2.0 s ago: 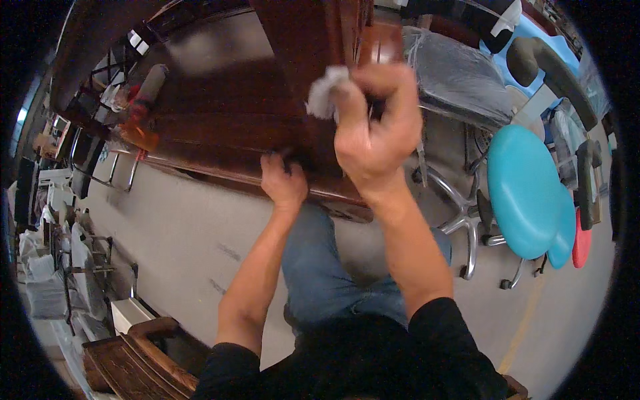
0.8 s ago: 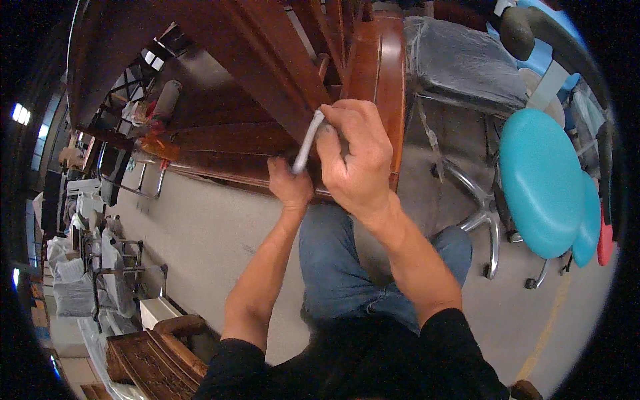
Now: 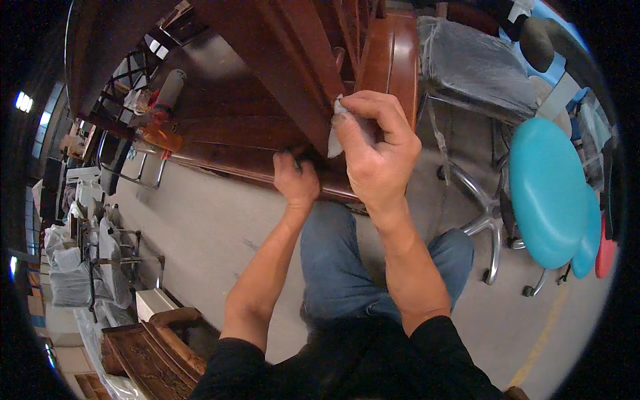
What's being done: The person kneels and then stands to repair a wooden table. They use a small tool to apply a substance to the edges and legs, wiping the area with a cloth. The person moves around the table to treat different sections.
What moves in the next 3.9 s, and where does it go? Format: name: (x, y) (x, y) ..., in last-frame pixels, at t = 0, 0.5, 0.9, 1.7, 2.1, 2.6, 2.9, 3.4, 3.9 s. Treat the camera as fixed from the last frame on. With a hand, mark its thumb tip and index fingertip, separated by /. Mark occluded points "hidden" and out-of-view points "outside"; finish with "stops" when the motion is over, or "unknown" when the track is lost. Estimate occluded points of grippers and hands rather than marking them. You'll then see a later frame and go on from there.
small white cloth: (336, 128) (334, 125) (328, 137) (309, 122) (326, 146) (343, 139) (391, 171) (355, 152) (374, 150)
right hand: (348, 116)/(348, 105) (338, 118)/(345, 109) (340, 113)/(351, 113) (327, 107)/(338, 105) (340, 133)/(349, 136) (343, 129)/(350, 121) (389, 162)/(396, 160) (354, 150)/(361, 140) (379, 138)/(386, 136)

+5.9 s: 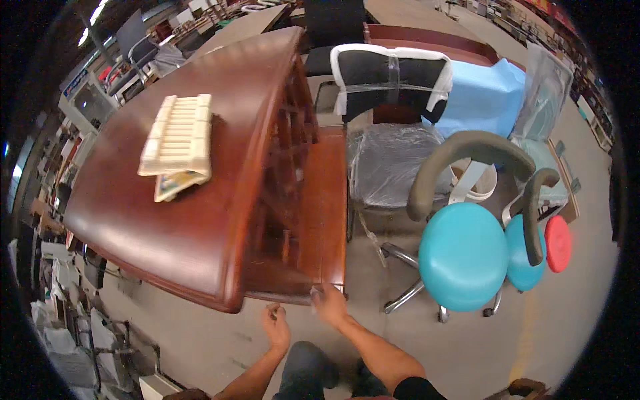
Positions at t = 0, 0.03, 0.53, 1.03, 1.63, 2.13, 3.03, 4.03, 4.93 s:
small white cloth: (315, 295) (315, 300) (308, 349) (255, 394) (203, 43) (257, 41) (249, 31) stops
dark crayon with yellow and blue wrapper: (273, 315) (276, 319) hidden hidden (384, 88) (345, 58) (310, 42) stops
left hand: (283, 307)/(278, 302) (286, 311)/(281, 306) (317, 348)/(329, 349) (278, 392)/(285, 361) (230, 34)/(237, 47) (261, 41)/(256, 38) (261, 31)/(253, 39) stops
right hand: (315, 293)/(319, 287) (316, 293)/(320, 287) (320, 361)/(317, 353) (288, 380)/(280, 367) (391, 78)/(378, 96) (348, 58)/(343, 60) (310, 43)/(309, 42) stops

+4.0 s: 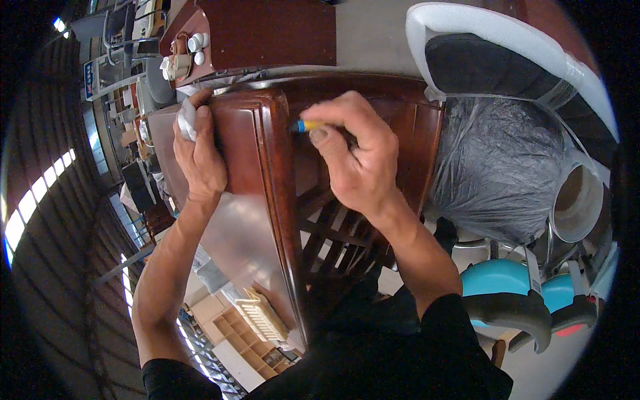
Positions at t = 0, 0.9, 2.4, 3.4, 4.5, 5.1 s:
dark crayon with yellow and blue wrapper: (308, 126) (305, 113) (299, 104) (291, 93) (304, 120) (303, 116)
right hand: (315, 125)/(312, 116) (312, 113)/(308, 104) (306, 106)/(303, 93) (303, 96)/(298, 85) (315, 113)/(306, 102) (309, 115)/(306, 105)

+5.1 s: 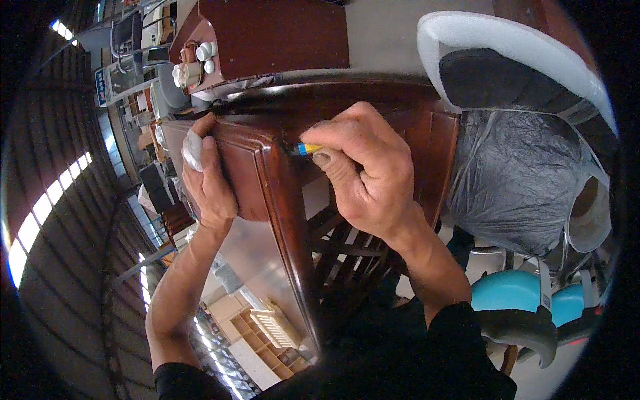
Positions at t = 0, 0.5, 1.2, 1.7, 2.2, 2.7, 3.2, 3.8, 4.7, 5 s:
small white cloth: (192, 150) (193, 149) (193, 150) (192, 147) (193, 147) (194, 150) (193, 148) (193, 148) (217, 144) (220, 137)
dark crayon with yellow and blue wrapper: (308, 149) (303, 138) (303, 147) (302, 135) (303, 131) (298, 142) (298, 141) (301, 153) (335, 134) (336, 161)
left hand: (203, 139)/(213, 120) (206, 137)/(214, 118) (204, 140)/(215, 120) (206, 137)/(215, 117) (205, 136)/(215, 117) (204, 139)/(215, 119) (205, 139)/(214, 119) (206, 136)/(215, 118) (225, 136)/(216, 121) (226, 130)/(215, 116)
right hand: (315, 147)/(311, 137) (313, 135)/(306, 123) (312, 142)/(305, 130) (313, 134)/(306, 122) (315, 133)/(308, 122) (316, 152)/(307, 137) (317, 151)/(306, 132) (316, 162)/(307, 145) (333, 143)/(327, 123) (331, 163)/(334, 151)

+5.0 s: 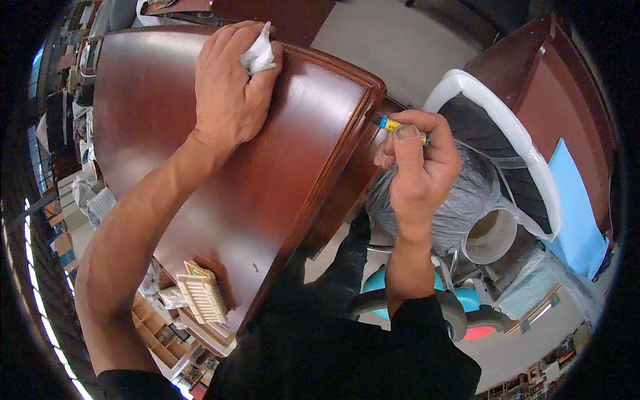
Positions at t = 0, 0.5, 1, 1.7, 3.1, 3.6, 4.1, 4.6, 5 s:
small white cloth: (259, 53) (268, 51) (265, 49) (265, 51) (314, 216) (412, 111) (356, 142) (380, 69) (395, 76)
dark crayon with yellow and blue wrapper: (398, 128) (389, 128) (386, 123) (437, 103) (275, 158) (217, 8) (235, 7) (233, 5) (229, 6)
left hand: (277, 50)/(266, 30) (283, 46)/(270, 25) (283, 45)/(268, 24) (283, 45)/(268, 22) (313, 220)/(305, 178) (265, 24)/(247, 4) (269, 27)/(262, 10) (266, 26)/(260, 8) (263, 26)/(258, 9)
right hand: (397, 128)/(395, 120) (389, 127)/(388, 120) (381, 123)/(385, 118) (444, 113)/(443, 99) (283, 243)/(313, 210) (402, 108)/(417, 97) (345, 145)/(360, 133) (370, 90)/(381, 85) (385, 84)/(390, 84)

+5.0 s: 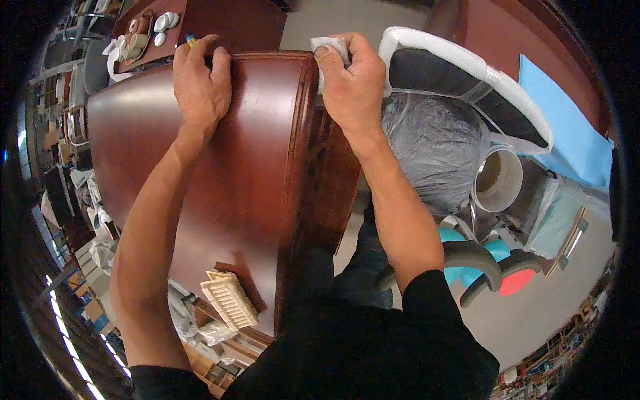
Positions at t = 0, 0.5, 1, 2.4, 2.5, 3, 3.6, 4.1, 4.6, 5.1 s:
small white cloth: (329, 50) (323, 70) (318, 39) (307, 81) (305, 59) (307, 83) (308, 110) (310, 101) (308, 64) (307, 69)
left hand: (221, 49)/(214, 37) (217, 51)/(212, 41) (216, 48)/(212, 39) (211, 57)/(213, 47) (212, 54)/(213, 45) (212, 54)/(214, 45) (213, 57)/(214, 48) (211, 55)/(212, 47) stops
right hand: (323, 59)/(328, 57) (317, 76)/(319, 74) (331, 31)/(331, 33) (311, 81)/(313, 84) (312, 55)/(311, 64) (311, 62)/(310, 75) (307, 110)/(307, 113) (312, 98)/(315, 112) (302, 53)/(301, 67) (308, 62)/(304, 75)

